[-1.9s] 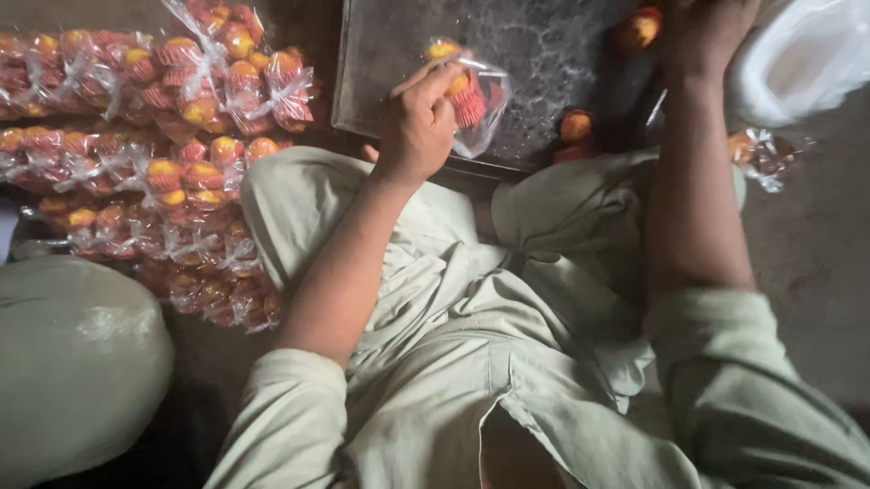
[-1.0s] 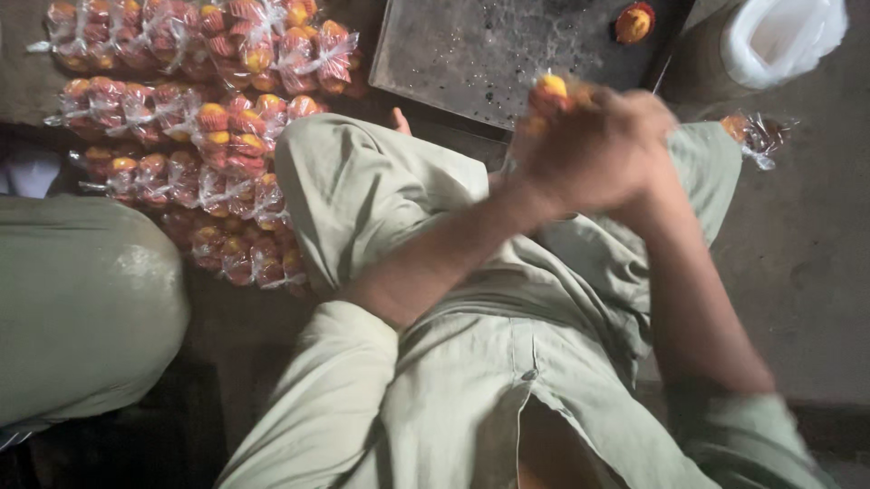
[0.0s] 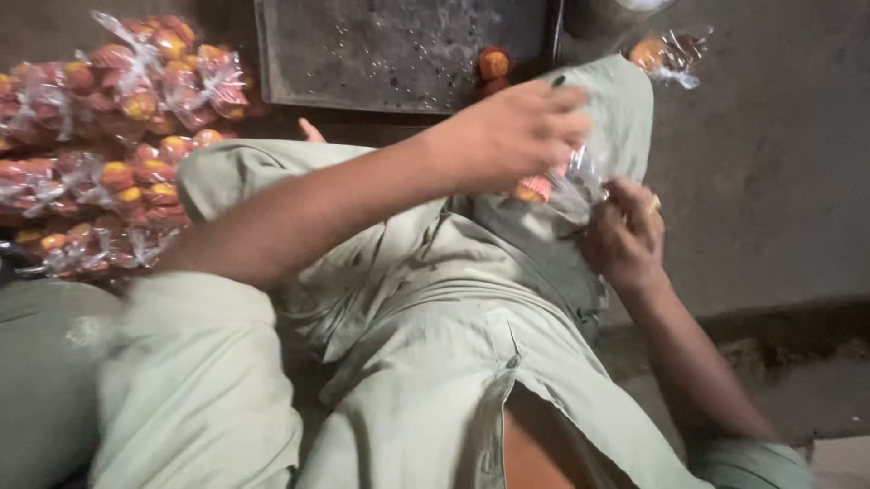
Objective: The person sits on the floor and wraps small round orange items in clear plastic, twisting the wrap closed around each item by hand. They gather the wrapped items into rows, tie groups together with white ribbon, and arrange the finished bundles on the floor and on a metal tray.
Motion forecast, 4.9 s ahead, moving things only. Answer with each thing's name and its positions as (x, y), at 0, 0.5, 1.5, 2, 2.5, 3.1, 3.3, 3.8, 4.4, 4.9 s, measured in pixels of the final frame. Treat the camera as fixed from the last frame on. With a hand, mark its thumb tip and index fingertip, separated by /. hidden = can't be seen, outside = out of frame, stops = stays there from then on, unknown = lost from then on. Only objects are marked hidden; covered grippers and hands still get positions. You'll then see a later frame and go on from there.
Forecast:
clear bag of cupcakes: (551, 183) (453, 226) (574, 166) (549, 160) (249, 149) (98, 164) stops
left hand: (537, 177)/(551, 158) (451, 254)/(443, 258) (589, 213)/(595, 135) (566, 205)/(595, 181) (212, 169)/(216, 163) (162, 185)/(136, 172) (217, 156)/(192, 138) (220, 156)/(210, 148) (228, 146)/(215, 141) (268, 119)/(260, 109)
right hand: (596, 202)/(595, 198) (489, 247)/(484, 234) (615, 170)/(622, 167) (597, 231)/(568, 182) (485, 184)/(473, 161) (520, 123)/(521, 117) (508, 77)/(527, 43) (493, 72)/(494, 46) outside outside

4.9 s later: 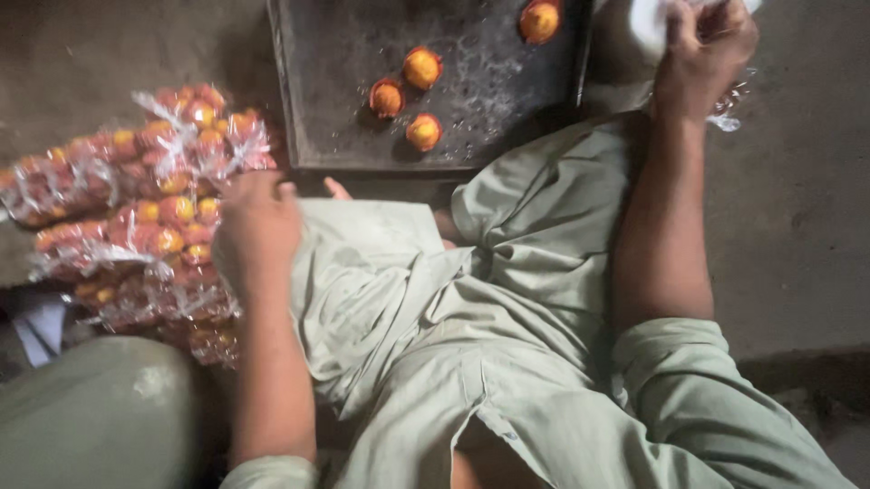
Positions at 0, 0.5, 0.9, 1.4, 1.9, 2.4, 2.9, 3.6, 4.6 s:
clear plastic cupcake bag: hidden (677, 18) (828, 50) (461, 96) (453, 227) (466, 219) (520, 130) (431, 133) (445, 184)
left hand: (298, 185)/(289, 176) (632, 82)/outside (637, 70)/(642, 61) (492, 197)/(475, 116) (437, 194)/(445, 170) (449, 211)/(466, 185) (437, 161)/(425, 157) (372, 117)/(375, 116) (441, 159)/(441, 136)
right hand: (675, 7)/(680, 18) (660, 12)/(661, 10) (843, 68)/(829, 51) (498, 161)/(488, 150) (478, 205)/(459, 188) (469, 218)/(457, 210) (542, 124)/(545, 120) (510, 119)/(515, 108) (485, 202)/(469, 186)

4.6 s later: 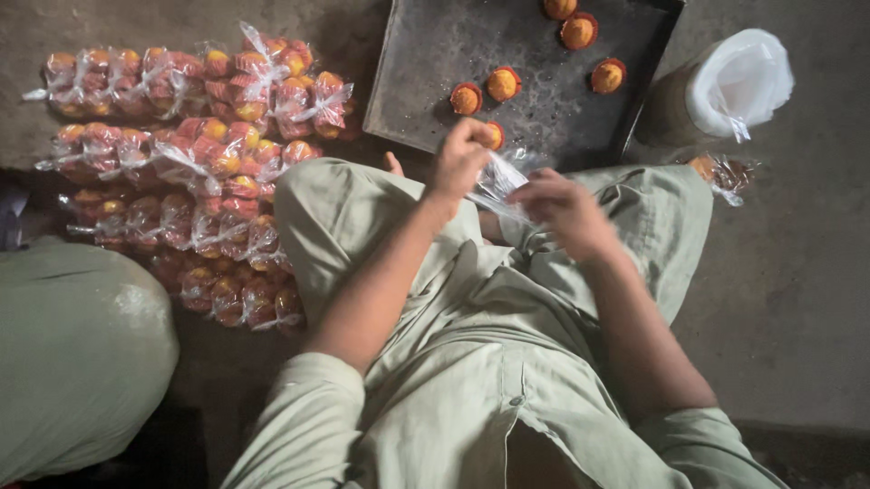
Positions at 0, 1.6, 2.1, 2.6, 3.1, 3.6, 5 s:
clear plastic cupcake bag: (500, 187) hidden (482, 53) (474, 110) (510, 137) (533, 204) (434, 72)
orange cupcake in red liner: (466, 99) hidden (489, 107) (477, 175) (565, 203) hidden hidden
orange cupcake in red liner: (503, 84) hidden hidden (502, 174) (590, 189) hidden hidden
orange cupcake in red liner: (608, 76) (544, 100) (566, 125) (534, 168) (620, 185) (540, 193) hidden
right hand: (534, 211)/(523, 194) (537, 117)/(561, 75) (555, 139)/(578, 123) (523, 182)/(550, 164) (573, 203)/(625, 172) (534, 218)/(535, 180) (570, 71)/(583, 50)

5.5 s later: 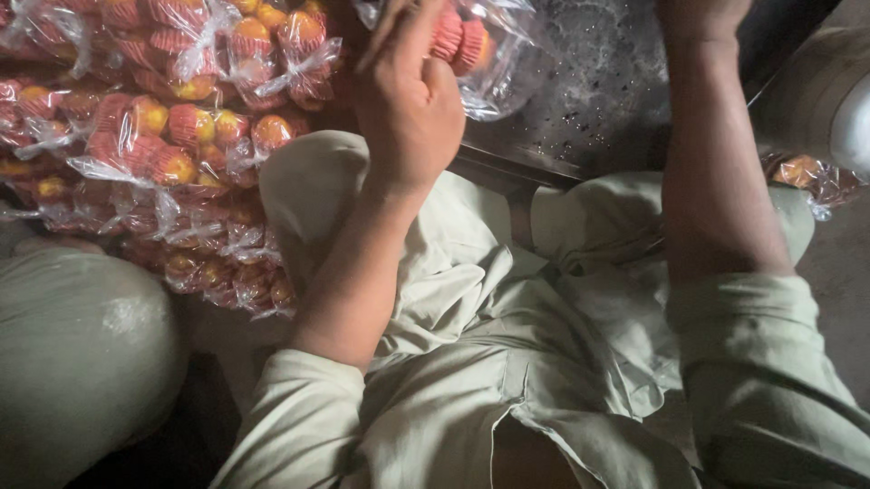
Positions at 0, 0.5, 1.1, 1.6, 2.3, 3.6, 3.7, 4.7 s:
clear plastic cupcake bag: (469, 52) (449, 52) (455, 55) (474, 65) (596, 228) (667, 264) (667, 261) (529, 320)
orange cupcake in red liner: hidden hidden (553, 28) (515, 110) (606, 222) hidden hidden hidden
orange cupcake in red liner: hidden hidden (522, 62) (491, 135) hidden hidden hidden hidden
left hand: (418, 51)/outside (394, 53)/(406, 27) (399, 53)/(414, 19) (429, 52)/(443, 21) (574, 181)/(617, 159) (752, 364)/(765, 362) (771, 387)/(780, 372) (513, 331)/(504, 333)

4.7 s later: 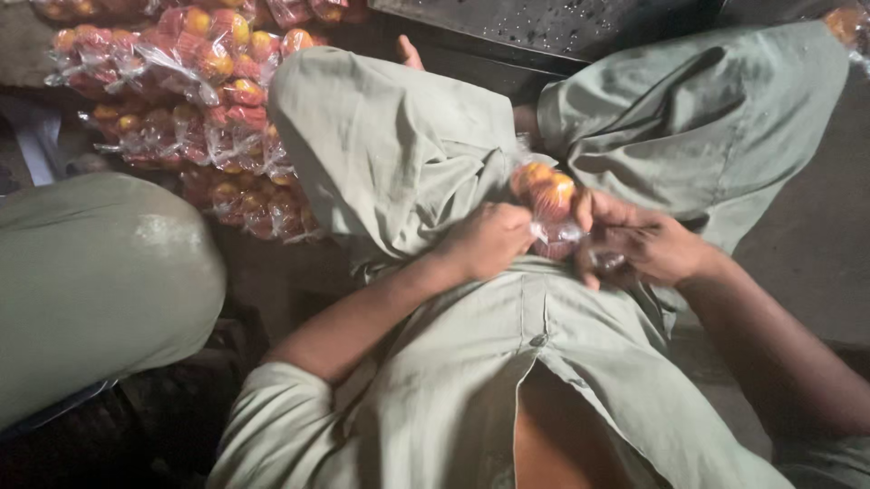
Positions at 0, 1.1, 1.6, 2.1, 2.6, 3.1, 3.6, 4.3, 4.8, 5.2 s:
clear plastic cupcake bag: (548, 206) (708, 123) (702, 132) (370, 143) (230, 164) (260, 152) stops
dark metal baking tray: (544, 16) (544, 16) (544, 16) (544, 16) (544, 16) (544, 16) (544, 16) outside outside hidden
left hand: (533, 226)/(525, 233) (705, 205)/(776, 145) (704, 204)/(761, 186) (317, 151)/(325, 142) (218, 145)/(210, 135) outside/(570, 0) outside/(536, 12) outside outside unknown
right hand: (590, 238)/(584, 225) (767, 166)/(773, 167) (727, 218)/(705, 187) (718, 88)/(733, 75) (639, 74)/(661, 64) (639, 62)/(664, 44) (634, 63)/(657, 52) (623, 65)/(644, 58) (630, 40)/(652, 26) (624, 27)/(638, 20)

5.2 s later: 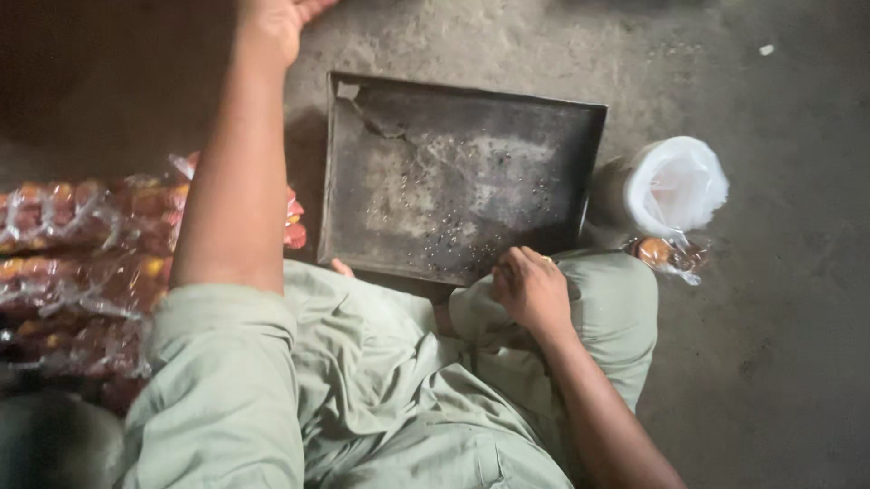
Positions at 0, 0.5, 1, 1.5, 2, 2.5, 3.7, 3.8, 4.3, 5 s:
clear bag of cupcakes: (116, 285) (116, 285) (141, 277) (143, 302) (185, 285) (179, 250) (367, 101) (356, 124) stops
tied bag of cupcakes: (176, 213) (176, 213) (176, 213) (176, 213) (176, 213) (176, 213) (176, 213) (182, 210) (199, 202) (231, 162)
right hand: (496, 271)/(505, 267) (497, 278)/(500, 264) (495, 273)/(505, 269) (491, 274)/(501, 271) (492, 272)/(501, 267) (446, 248)/(450, 198) (429, 263)/(446, 206) (425, 263)/(442, 205) (430, 251)/(440, 196) (427, 263)/(443, 205)

